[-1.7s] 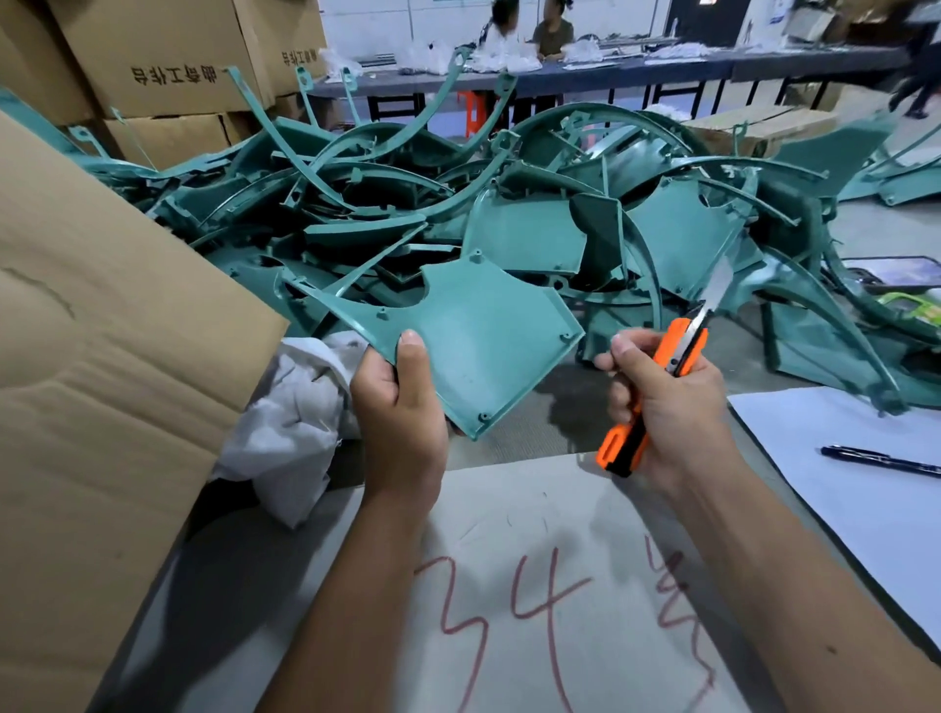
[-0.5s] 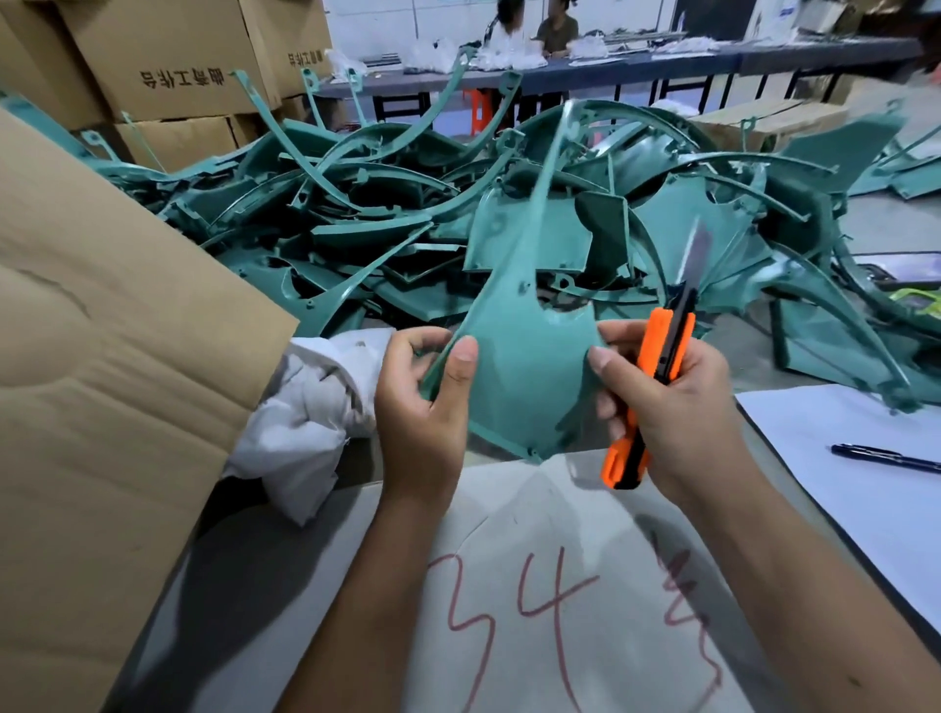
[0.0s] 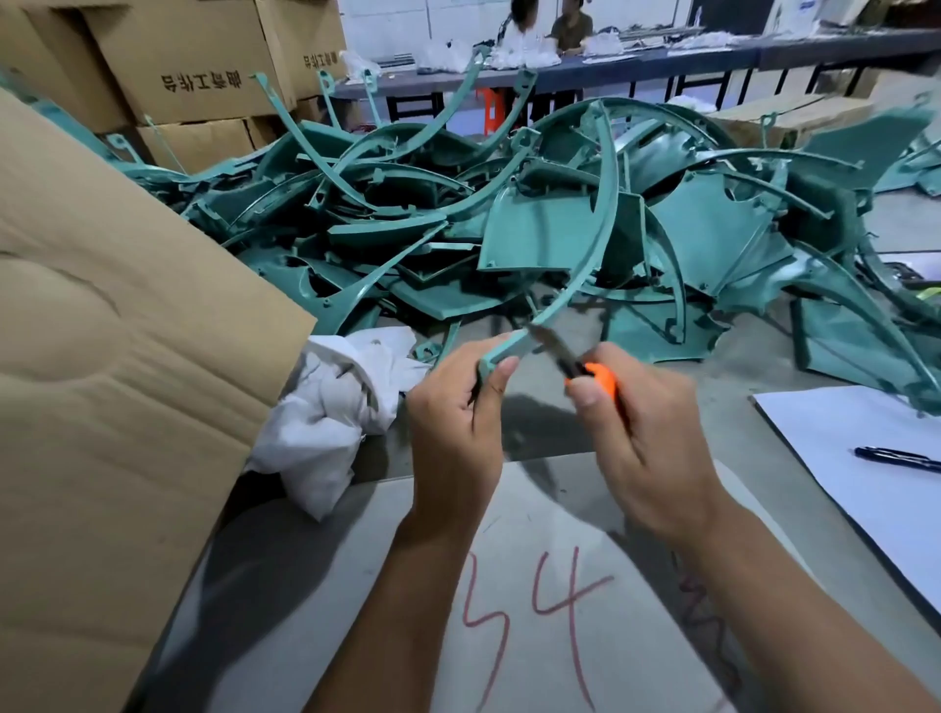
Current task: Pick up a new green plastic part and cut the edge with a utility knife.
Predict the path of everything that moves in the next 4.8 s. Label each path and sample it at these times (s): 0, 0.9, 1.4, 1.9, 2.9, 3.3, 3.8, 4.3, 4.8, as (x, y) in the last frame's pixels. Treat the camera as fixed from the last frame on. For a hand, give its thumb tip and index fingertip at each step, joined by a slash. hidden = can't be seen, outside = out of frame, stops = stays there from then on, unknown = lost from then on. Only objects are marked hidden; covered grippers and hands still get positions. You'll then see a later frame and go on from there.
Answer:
green plastic part with curved arm: (532, 326) (548, 346) (532, 349) (534, 383) (411, 378) (518, 395) (512, 391) (510, 383) (500, 385)
orange and black utility knife: (595, 379) (700, 332) (636, 354) (731, 321) (685, 352) (642, 348) (627, 353) (661, 339) (750, 317)
left hand: (503, 354)/(521, 354) (511, 359)/(522, 369) (496, 362)/(504, 375) (500, 382)/(517, 359) (369, 353)/(375, 325) (481, 397)/(487, 366) (528, 447)/(533, 404) (515, 428)/(544, 406) (497, 436)/(513, 415)
right hand: (574, 365)/(584, 402) (685, 313)/(684, 375) (610, 338)/(623, 383) (714, 302)/(716, 358) (662, 340)/(669, 381) (627, 333)/(623, 344) (614, 350)/(623, 368) (653, 335)/(656, 353) (736, 313)/(734, 315)

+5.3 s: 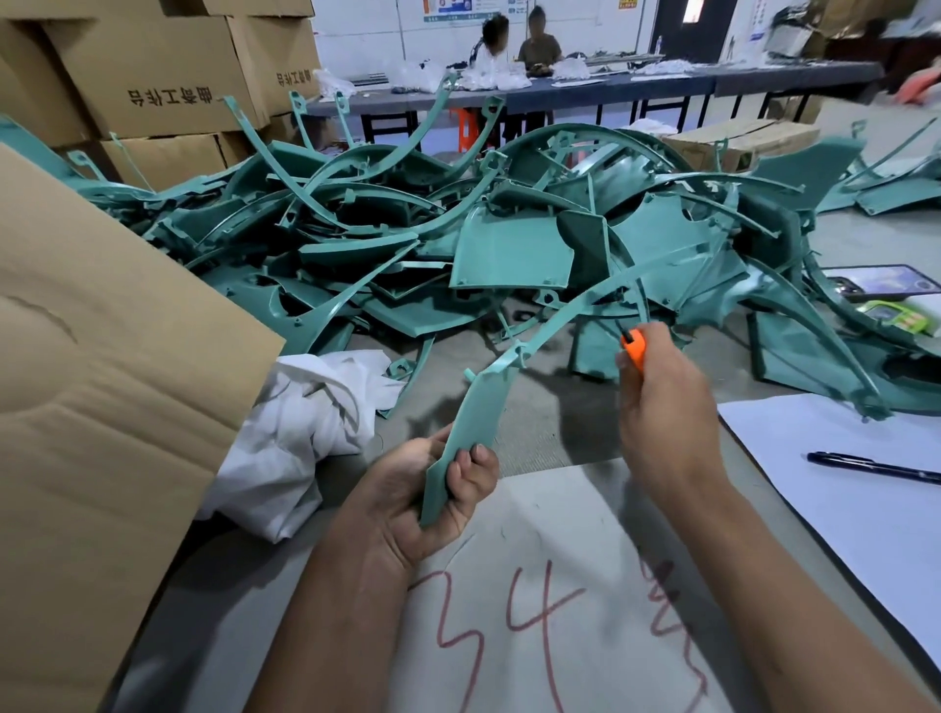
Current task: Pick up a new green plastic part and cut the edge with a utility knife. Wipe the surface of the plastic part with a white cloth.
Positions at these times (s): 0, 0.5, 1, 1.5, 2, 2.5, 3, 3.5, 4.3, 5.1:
green plastic part with curved arm: (481, 412) (489, 408) (451, 389) (434, 321) (329, 326) (298, 339) (413, 348) (453, 347) (455, 363) (480, 379)
orange and black utility knife: (635, 348) (566, 371) (582, 395) (570, 386) (659, 481) stops
white cloth: (291, 437) (291, 437) (291, 437) (291, 437) (291, 437) (344, 368) (521, 403) (508, 422) (551, 388) (589, 373)
left hand: (470, 438)/(488, 442) (505, 439)/(526, 424) (454, 409)/(468, 400) (413, 380)/(406, 310) (303, 371)/(279, 309) (251, 365)/(245, 324) (393, 352)/(332, 322) (441, 362)/(370, 337) (442, 368)/(378, 329) (435, 366)/(452, 367)
right hand: (627, 347)/(629, 365) (543, 371)/(562, 407) (549, 368)/(536, 410) (552, 383)/(572, 415) (329, 485)/(335, 389) (315, 435)/(308, 415) (550, 415)/(528, 393) (476, 402)/(495, 437) (571, 352)/(477, 355) (574, 337)/(538, 373)

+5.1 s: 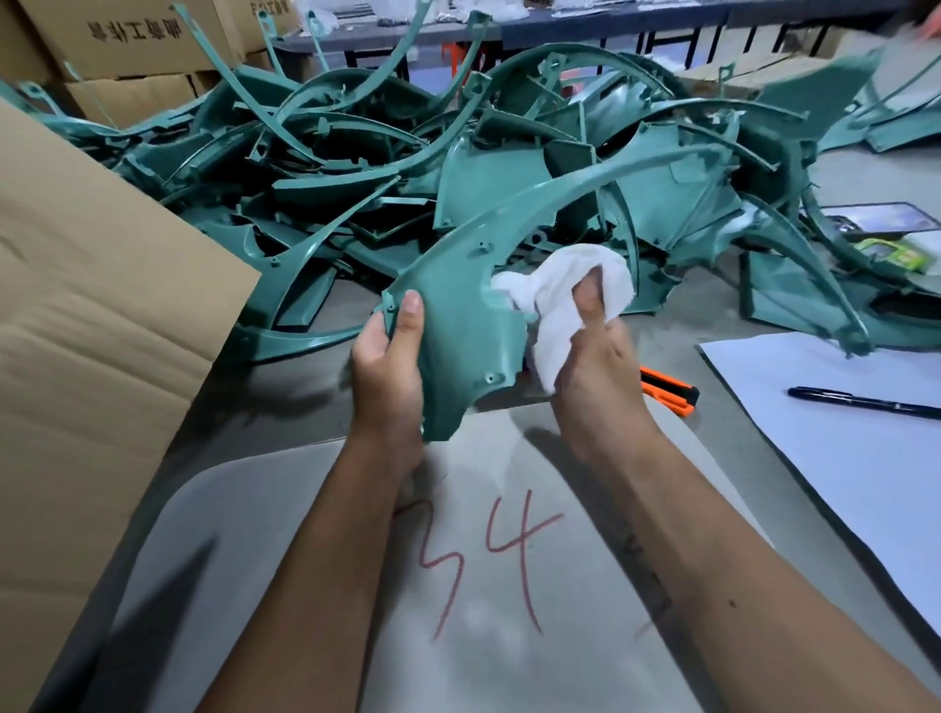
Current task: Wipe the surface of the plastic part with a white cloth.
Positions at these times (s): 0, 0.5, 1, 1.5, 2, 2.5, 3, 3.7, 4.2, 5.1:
green plastic part with curved arm: (463, 316) (476, 349) (489, 354) (462, 336) (410, 333) (424, 351) (615, 363) (517, 334) (484, 313) (498, 293)
white cloth: (570, 301) (557, 315) (584, 281) (660, 266) (651, 264) (715, 275) (694, 257) (629, 264) (566, 293) (604, 280)
left hand: (416, 302)/(435, 305) (441, 310)/(452, 344) (460, 307)/(465, 340) (423, 314)/(439, 346) (367, 310)/(383, 324) (390, 308)/(391, 314) (594, 364)/(555, 377) (476, 363)/(491, 299) (445, 316)/(426, 271) (446, 318)/(431, 262)
right hand: (557, 266)/(521, 306) (540, 290)/(535, 345) (535, 295)/(547, 287) (612, 275)/(626, 260) (633, 260)/(625, 253) (699, 277)/(689, 272) (709, 229)/(661, 260) (601, 278)/(596, 327) (537, 288)/(546, 359) (563, 274)/(564, 284)

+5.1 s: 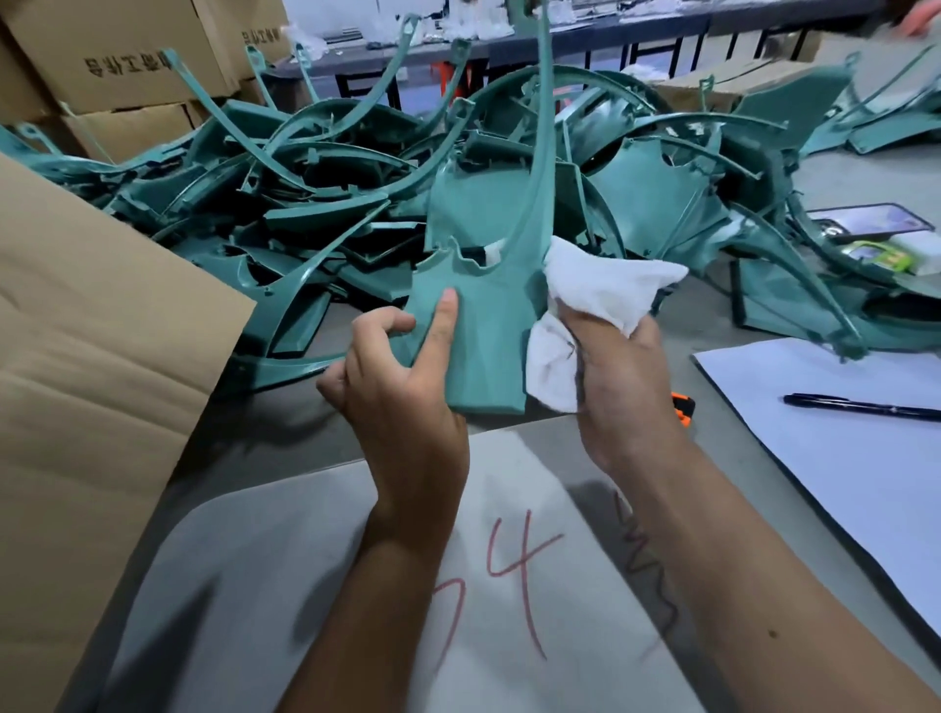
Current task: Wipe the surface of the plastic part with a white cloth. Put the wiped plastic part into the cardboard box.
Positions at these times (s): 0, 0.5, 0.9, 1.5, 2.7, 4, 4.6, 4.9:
green plastic part with curved arm: (488, 316) (427, 312) (437, 307) (477, 376) (477, 316) (425, 296) (416, 317) (471, 267)
white cloth: (588, 306) (460, 402) (565, 326) (576, 336) (581, 323) (489, 402) (486, 457) (523, 539)
left hand: (439, 343)/(421, 289) (387, 315)/(371, 354) (453, 341)/(444, 326) (405, 344)/(414, 325) (432, 336)/(434, 318) (361, 319)/(357, 311) (350, 329)/(361, 337) (415, 256)/(424, 257)
right hand: (551, 297)/(552, 307) (468, 421)/(470, 456) (538, 329)/(528, 349) (533, 347)/(565, 377) (547, 323)/(550, 369) (460, 398)/(458, 414) (475, 409)/(473, 444) (473, 474)/(472, 448)

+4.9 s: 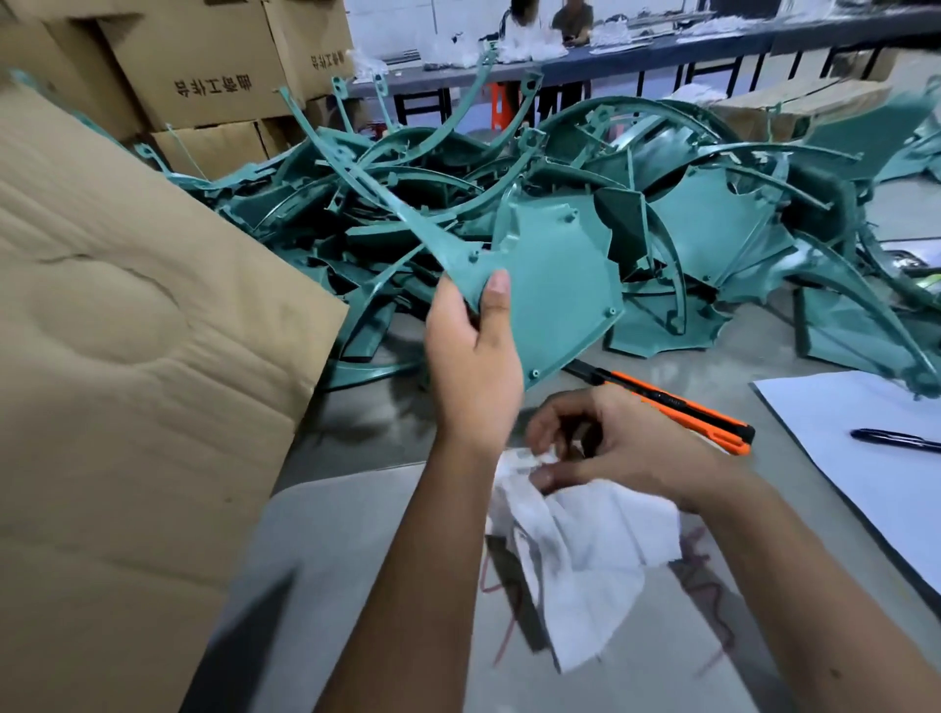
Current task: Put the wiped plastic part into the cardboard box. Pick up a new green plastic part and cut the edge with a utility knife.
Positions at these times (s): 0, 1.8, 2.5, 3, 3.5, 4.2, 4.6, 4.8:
green plastic part with curved arm: (544, 210) (544, 210) (549, 244) (523, 370) (483, 389) (478, 384) (482, 395) (488, 397)
orange and black utility knife: (662, 406) (662, 406) (662, 406) (751, 430) (632, 326) (567, 413) (566, 393) (595, 370)
white cloth: (581, 547) (596, 567) stops
left hand: (491, 275)/(498, 276) (308, 242)/(316, 241) (491, 258)/(509, 273) (501, 363)/(493, 332) (446, 333)/(473, 364) (434, 325)/(458, 360) (451, 337)/(479, 372) (458, 332)/(483, 372)
right hand: (532, 481)/(531, 457) (454, 265)/(438, 276) (597, 275)/(600, 284) (625, 342)/(620, 387) (644, 332)/(630, 309) (540, 397)/(551, 388) (555, 374)/(576, 387) (583, 343)/(606, 375)

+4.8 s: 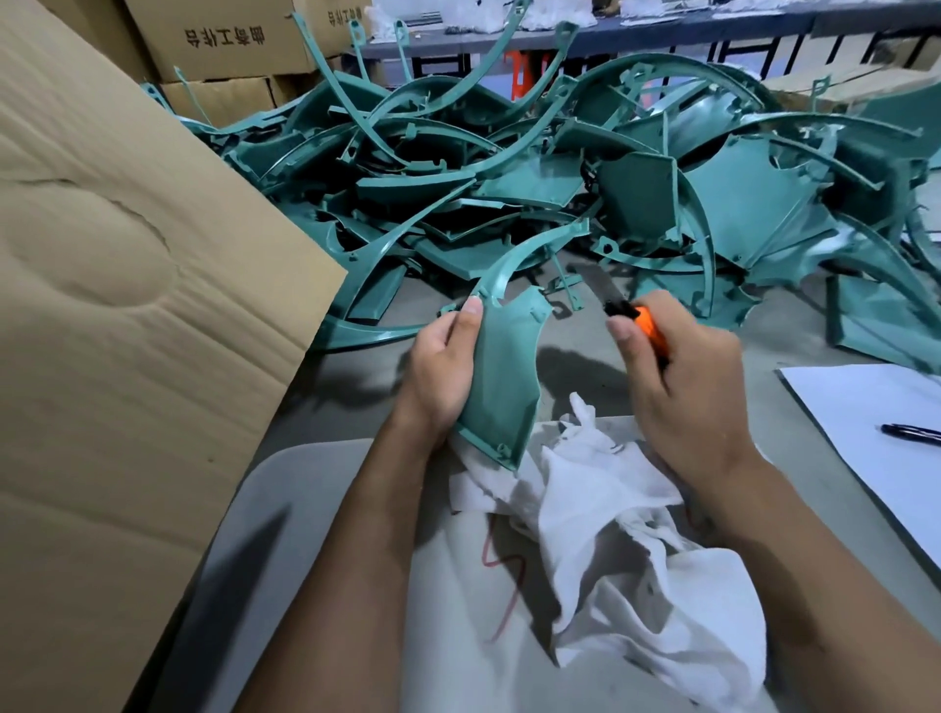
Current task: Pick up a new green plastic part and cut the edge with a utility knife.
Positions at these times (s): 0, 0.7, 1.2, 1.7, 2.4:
green plastic part with curved arm: (501, 368) (502, 374) (515, 380) (502, 348) (513, 385)
orange and black utility knife: (644, 326) (607, 349) (658, 324) (576, 384) (608, 343)
left hand: (476, 295)/(499, 340) (490, 301)/(512, 342) (497, 301)/(509, 349) (466, 292)/(492, 333) (510, 303)/(533, 340)
right hand: (613, 312)/(633, 348) (577, 341)/(592, 369) (628, 308)/(650, 352) (564, 364)/(591, 404) (606, 332)/(617, 383)

